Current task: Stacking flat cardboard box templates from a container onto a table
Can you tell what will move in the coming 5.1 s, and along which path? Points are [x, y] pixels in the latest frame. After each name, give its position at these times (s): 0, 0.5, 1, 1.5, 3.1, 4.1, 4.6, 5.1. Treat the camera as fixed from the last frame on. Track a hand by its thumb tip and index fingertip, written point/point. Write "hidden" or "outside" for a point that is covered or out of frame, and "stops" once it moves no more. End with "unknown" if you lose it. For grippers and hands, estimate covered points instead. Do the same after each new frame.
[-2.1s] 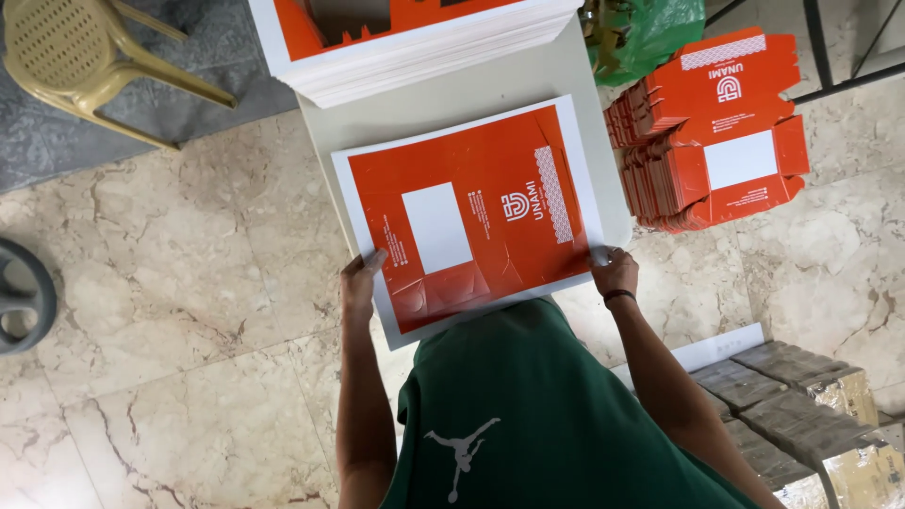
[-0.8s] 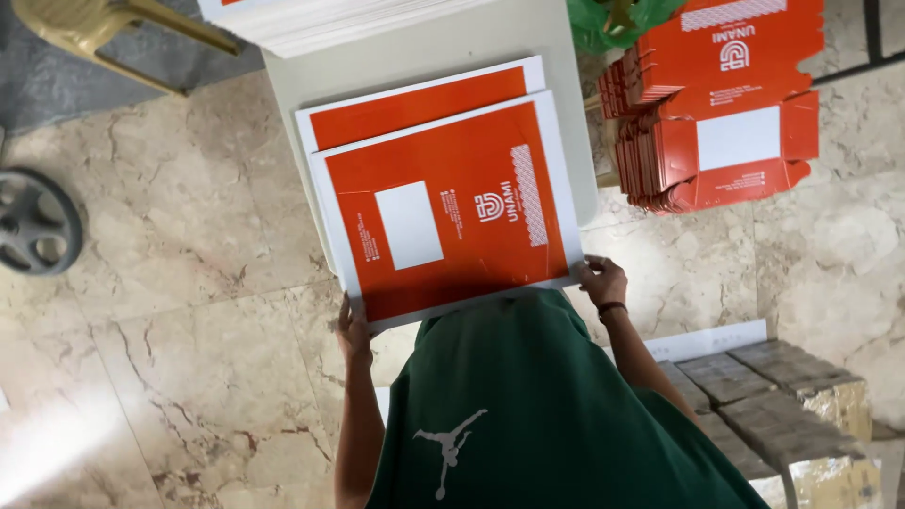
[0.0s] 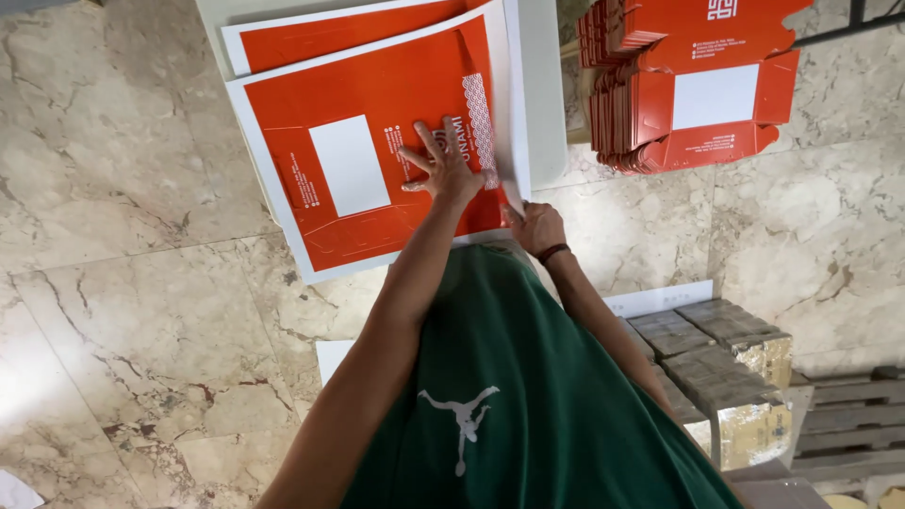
orange UNAMI box templates: [379, 144] [389, 156] [394, 158] [394, 154] [397, 190] [414, 153] [429, 156] [427, 163]
left hand: [487, 179]/[445, 122] [462, 153]/[477, 106] [445, 151]/[472, 100] [452, 143]/[474, 101] [344, 273]/[338, 244] [424, 230]/[446, 190] [438, 224]/[476, 179] [420, 238]/[444, 187]
right hand: [505, 212]/[523, 221] [508, 180]/[510, 185] [477, 51]/[500, 61] [520, 109]/[533, 129] unknown

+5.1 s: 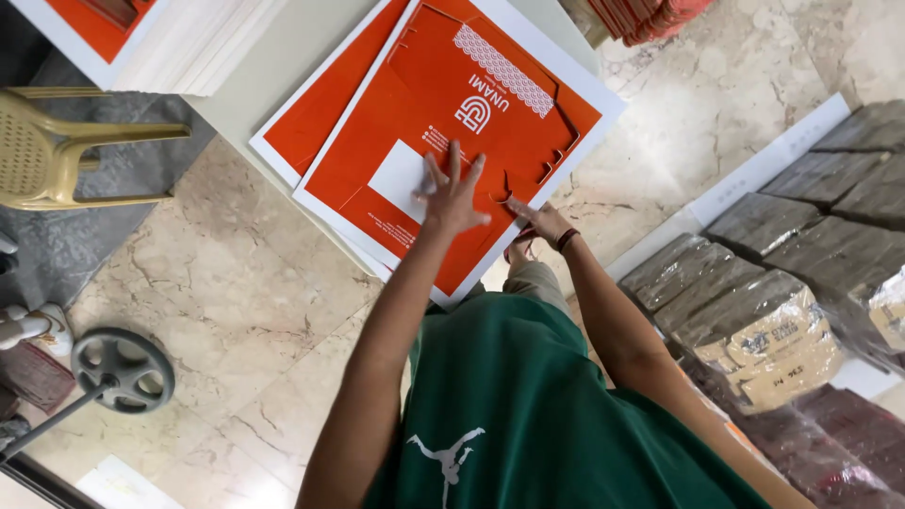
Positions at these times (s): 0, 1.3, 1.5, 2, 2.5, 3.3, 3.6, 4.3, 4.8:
orange UNAMI box templates: [455, 141] [456, 157] [445, 167] [452, 147] [459, 180] [385, 174] [409, 177] [406, 161] [408, 157]
left hand: [487, 212]/[483, 152] [433, 261]/[434, 202] [413, 248]/[417, 186] [405, 232]/[407, 180] [370, 177]/[357, 169] [446, 264]/[445, 249] [505, 236]/[520, 239] [535, 171]/[503, 109] [496, 142]/[493, 110]
right hand: [507, 201]/[510, 197] [444, 268]/[451, 257] [426, 279]/[443, 287] [447, 292]/[451, 292] [491, 253]/[506, 250] [457, 126]/[471, 92] [544, 49]/[552, 58] [513, 142]/[551, 136] [556, 124]/[554, 142]

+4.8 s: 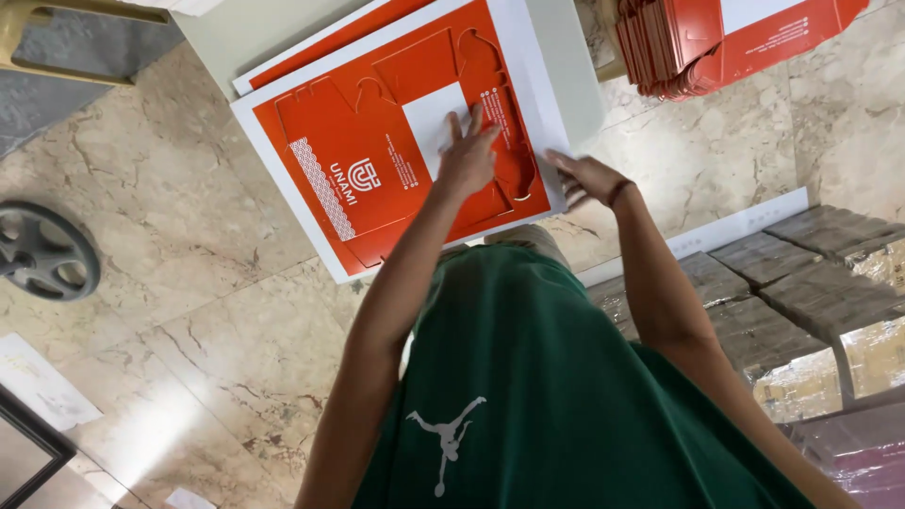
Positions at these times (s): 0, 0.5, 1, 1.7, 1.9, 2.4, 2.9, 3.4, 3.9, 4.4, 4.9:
orange UNAMI box templates: [400, 141] [409, 141] [429, 140] [437, 152] [440, 159] [434, 149] [429, 149] [424, 150] [430, 152] [423, 150] [435, 145]
orange and white cardboard offcut frame: hidden hidden hidden hidden hidden hidden hidden hidden hidden [417, 153] [381, 128]
left hand: [491, 155]/[498, 121] [436, 218]/[427, 156] [457, 213]/[443, 142] [438, 203]/[451, 147] [449, 207]/[455, 151] [392, 208]/[360, 179] [357, 237]/[321, 243] [358, 239]/[321, 242] [357, 245]/[334, 240] [344, 250]/[314, 241] [281, 240]/[240, 234]
right hand: [553, 155]/[547, 169] [471, 207]/[472, 216] [476, 210]/[476, 232] [472, 212]/[469, 228] [465, 222]/[480, 219] [486, 235]/[483, 245] [534, 130]/[569, 125] [537, 114]/[555, 102] [544, 120]/[563, 101] [545, 118]/[568, 97] [538, 71]/[561, 37]

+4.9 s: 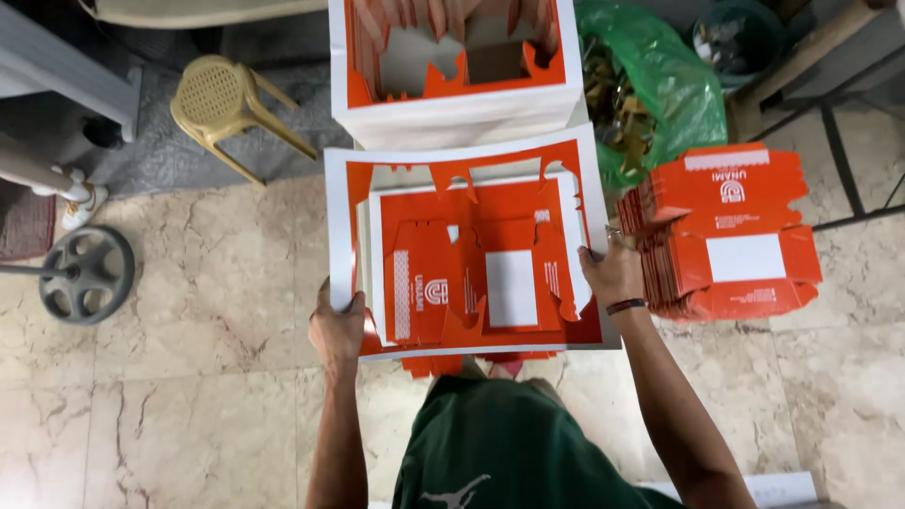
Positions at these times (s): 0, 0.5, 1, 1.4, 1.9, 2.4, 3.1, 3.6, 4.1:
orange UNAMI box templates: [474, 294] [474, 294] [474, 294] [474, 294] [474, 294] [480, 273] [469, 288] [548, 273] [719, 246]
orange and white cardboard offcut frame: [467, 243] [442, 17] [452, 28] [443, 35] stops
left hand: [358, 290]/[330, 276] [327, 72]/[297, 55] [357, 61]/[333, 61] [390, 117]/[395, 84] unknown
right hand: [583, 247]/[601, 233] [574, 23]/[598, 5] [548, 4]/[583, 11] [506, 103]/[506, 71] [522, 151]/[535, 117] [549, 291]/[578, 270] [553, 294]/[555, 288] [649, 310]/[640, 308] [749, 326]/[744, 328]

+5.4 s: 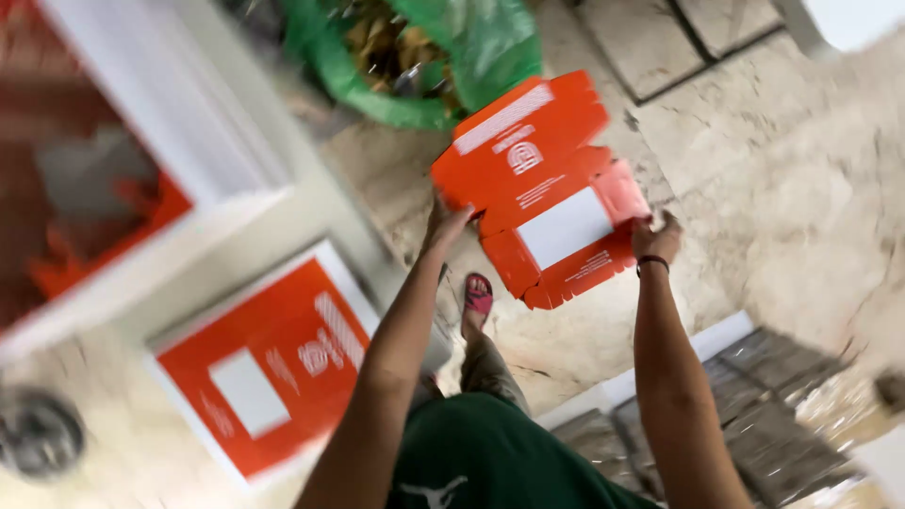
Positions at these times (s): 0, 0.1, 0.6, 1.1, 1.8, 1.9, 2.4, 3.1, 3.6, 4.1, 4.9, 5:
orange printed die-cut sheets with white border: [276, 365] [276, 365] [309, 348] [295, 354] [283, 368] [278, 368] [271, 371] [278, 364] [277, 369] [280, 375] [285, 386] [278, 391]
left hand: [477, 199]/[445, 188] [446, 223]/[421, 196] [256, 429]/[227, 436] [235, 451]/[218, 443] [236, 456]/[205, 446] [235, 456]/[203, 447] [228, 460]/[197, 450] [228, 461]/[198, 451] [231, 452]/[208, 441] [241, 468]/[226, 459] [359, 378]/[302, 345] [361, 375]/[301, 340]
right hand: [644, 216]/[665, 209] [646, 211]/[668, 203] [429, 350]/[433, 341] [408, 369]/[421, 355] [393, 370]/[414, 364] [392, 373]/[413, 368] [385, 381]/[404, 377] [393, 373]/[411, 370] [369, 398]/[390, 388] [353, 417]/[375, 422] [394, 402]/[419, 392] [385, 414]/[410, 406]

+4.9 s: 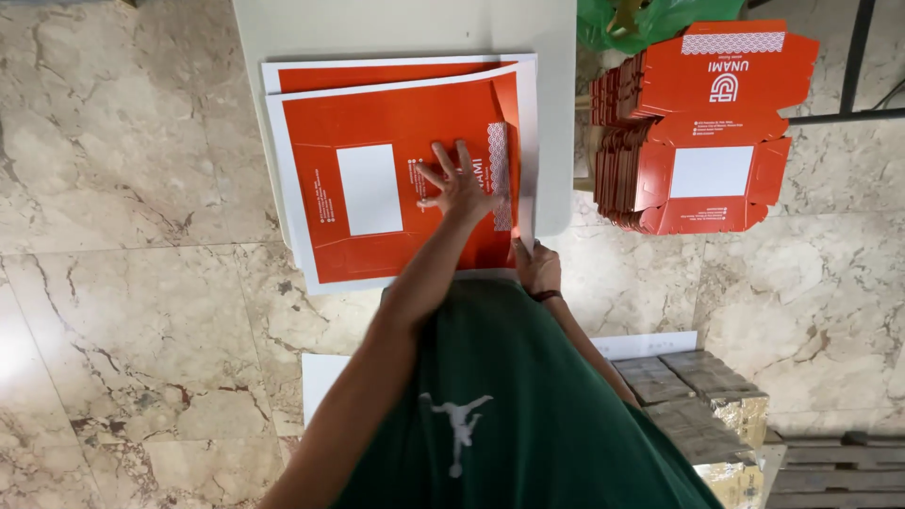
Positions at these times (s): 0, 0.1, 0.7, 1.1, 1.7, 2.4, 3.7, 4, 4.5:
orange printed die-cut sheets with white border: [403, 181] [397, 181] [404, 191] [409, 182] [405, 178] [432, 201] [434, 206] [431, 204] [439, 207]
left hand: [494, 207]/[459, 146] [490, 206]/[460, 141] [485, 206]/[497, 137] [471, 192]/[490, 158] [462, 196]/[494, 167] [421, 259]/[483, 245] [408, 247]/[450, 220] [371, 280]/[406, 228] [372, 261]/[412, 233]
right hand: [513, 244]/[528, 250] [508, 250]/[521, 256] [534, 134]/[526, 150] [492, 116]/[511, 129] [593, 226]/[579, 227] [461, 268]/[459, 288] [451, 270]/[439, 279] [386, 279]/[403, 279] [394, 293]/[401, 286]

